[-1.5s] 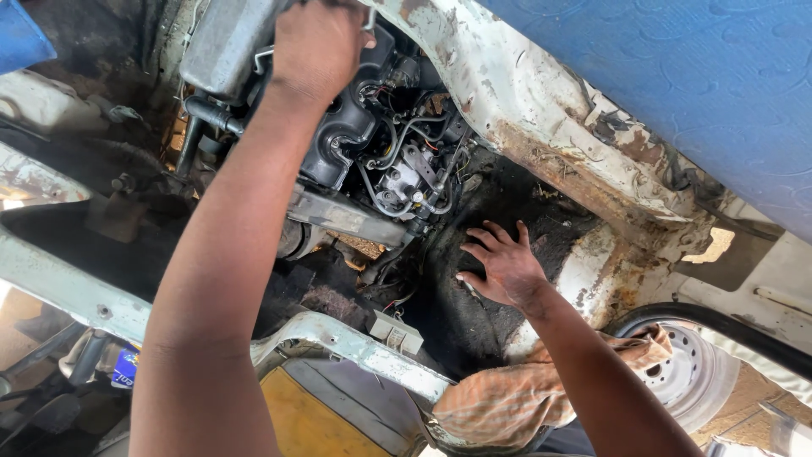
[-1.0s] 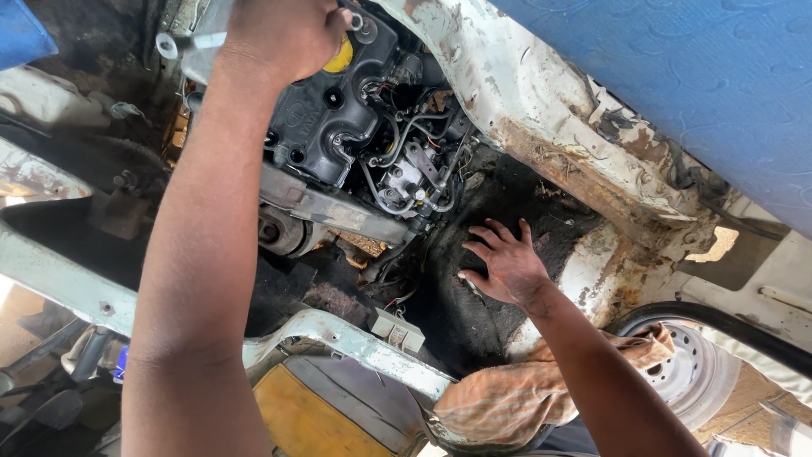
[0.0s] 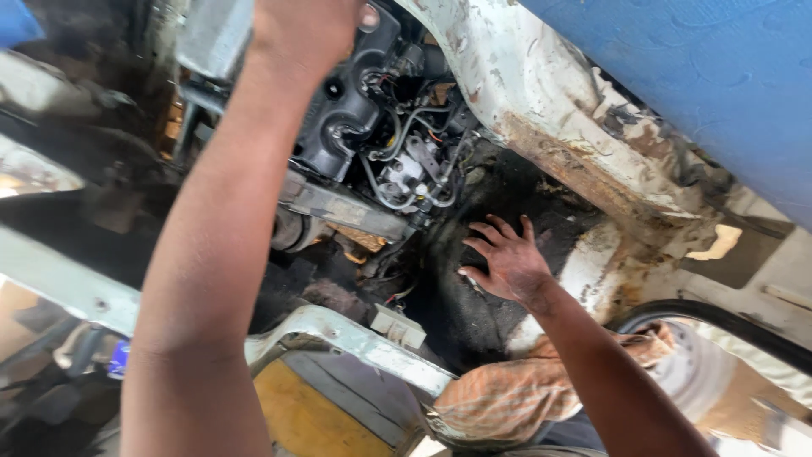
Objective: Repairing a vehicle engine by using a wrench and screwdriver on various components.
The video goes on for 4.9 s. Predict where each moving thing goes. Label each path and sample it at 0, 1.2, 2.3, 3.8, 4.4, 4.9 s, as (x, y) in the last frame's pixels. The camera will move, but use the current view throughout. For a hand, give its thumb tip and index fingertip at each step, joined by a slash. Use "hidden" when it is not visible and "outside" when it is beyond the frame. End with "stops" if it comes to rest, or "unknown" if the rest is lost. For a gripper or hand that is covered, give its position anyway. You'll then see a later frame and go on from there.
L-shaped socket wrench: (311, 15) (309, 1) (301, 10) (267, 58) (214, 126) outside
small dark bolt: hidden hidden hidden hidden (296, 69) outside
left hand: (373, 23)/(352, 8) (357, 14)/(332, 5) (354, 19)/(335, 7) outside/(331, 4) (281, 87)/(267, 60) outside
right hand: (466, 272)/(470, 241) (448, 269)/(454, 238) (452, 270)/(456, 239) (453, 272)/(458, 240) (448, 273)/(451, 240) (461, 250)/(461, 216)

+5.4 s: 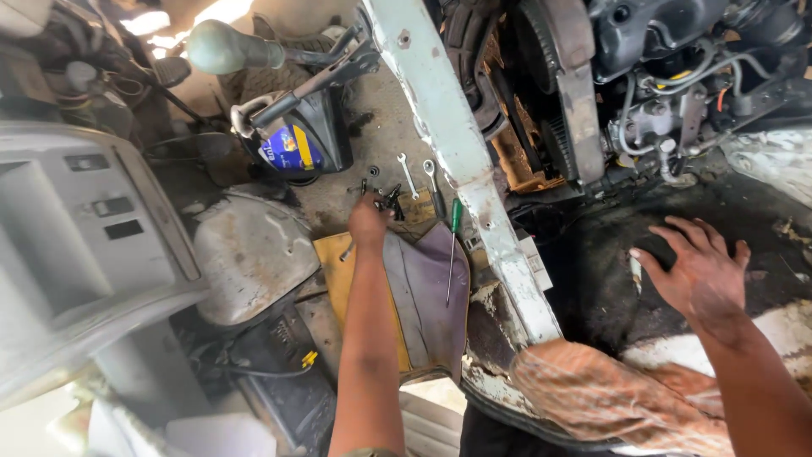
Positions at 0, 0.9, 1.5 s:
L-shaped socket wrench: (359, 236) (443, 364) (495, 412)
left hand: (392, 212)/(378, 198) (469, 343)/(455, 306) (511, 411)/(507, 401)
right hand: (636, 259)/(657, 230) (631, 259)/(655, 233) outside

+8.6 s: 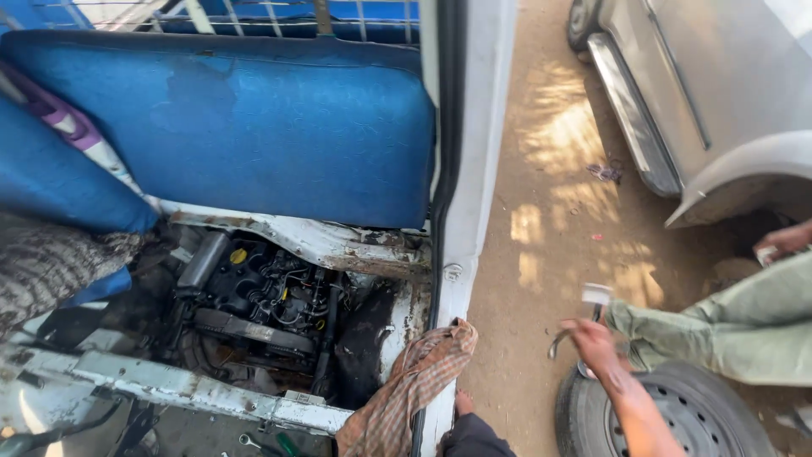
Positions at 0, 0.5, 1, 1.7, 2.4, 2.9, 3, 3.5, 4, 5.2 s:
silver offset ring spanner: (577, 330) (567, 418) outside (528, 414) (427, 401) (396, 388) (381, 383) (404, 393) (363, 395) (372, 388)

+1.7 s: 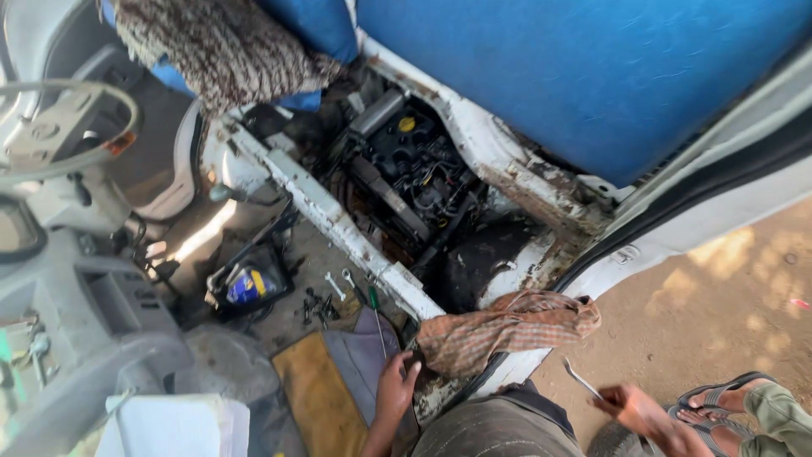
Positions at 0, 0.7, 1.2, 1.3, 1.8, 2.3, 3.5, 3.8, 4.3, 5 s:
L-shaped socket wrench: (409, 361) hidden hidden hidden hidden hidden hidden hidden hidden (393, 294)
silver offset ring spanner: (584, 382) (506, 306) (485, 275) (476, 262) (488, 283) (454, 259) (462, 258) (460, 255) (461, 244) (384, 307)
left hand: (418, 366)/(410, 355) (406, 252)/(373, 257) (405, 231)/(370, 239) (403, 231)/(368, 240) (398, 230)/(364, 238) (396, 232)/(361, 242) (339, 113)/(337, 141) (348, 117)/(340, 139) (402, 273)/(402, 275) (384, 305)/(394, 302)
right hand: (592, 401)/(606, 413) (512, 318)/(516, 311) (493, 281)/(499, 281) (485, 264)/(485, 258) (503, 285)/(500, 277) (465, 257)/(462, 252) (471, 251)/(470, 244) (466, 248)/(467, 243) (465, 245)/(466, 240) (408, 323)/(388, 304)

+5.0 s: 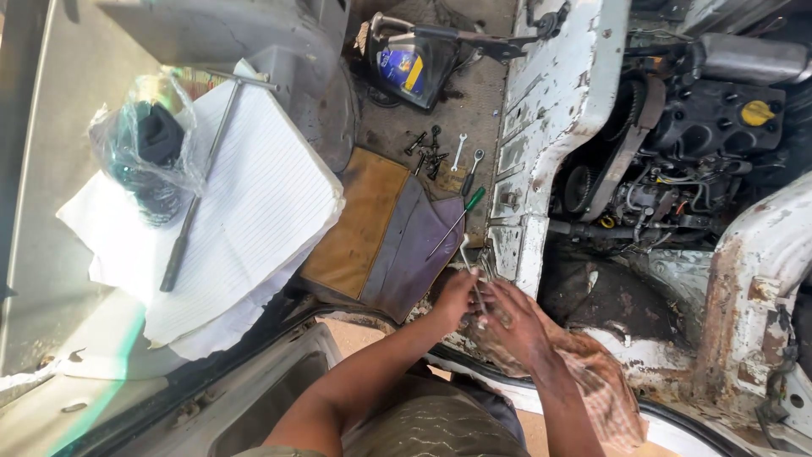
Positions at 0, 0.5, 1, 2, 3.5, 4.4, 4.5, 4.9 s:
silver offset ring spanner: (473, 273) (426, 227) (444, 192) (444, 192) hidden hidden hidden hidden
green-handled screwdriver: (455, 223) (455, 223) (454, 216) (453, 236) (700, 149) (699, 130) (698, 131) (704, 136)
left hand: (477, 273)/(483, 276) (434, 239)/(427, 234) (435, 232)/(432, 238) (417, 272)/(416, 284) (639, 130)/(624, 108) (649, 139)/(626, 117) (648, 138)/(628, 114) (642, 135)/(623, 116)
right hand: (484, 319)/(489, 287) (485, 271)/(485, 259) (483, 271)/(483, 261) (477, 275)/(486, 246) (686, 200)/(694, 182) (683, 183)/(695, 164) stops

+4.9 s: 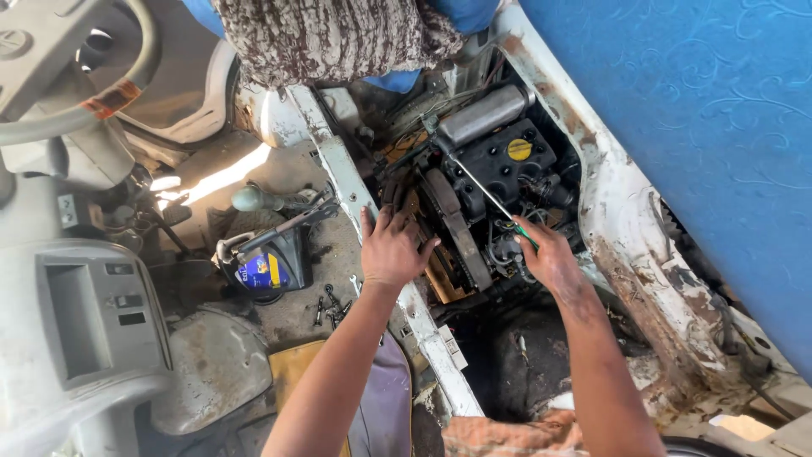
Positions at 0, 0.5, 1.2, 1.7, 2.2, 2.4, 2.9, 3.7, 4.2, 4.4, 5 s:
green-handled screwdriver: (492, 199) (519, 291) (511, 300) stops
left hand: (436, 242)/(413, 231) (432, 238)/(409, 224) (420, 236)/(398, 230) (432, 174)/(419, 192) (425, 177)/(417, 197) (422, 176)/(418, 195) (427, 173)/(422, 195) (424, 184)/(412, 202) (504, 201)/(501, 135) (538, 184)/(519, 117) (522, 178)/(523, 116)
right hand: (515, 239)/(513, 217) (529, 330)/(532, 310) (529, 339)/(531, 314) (527, 344)/(531, 318) (525, 344)/(528, 318) (525, 344)/(527, 318) (522, 343)/(527, 318) stops

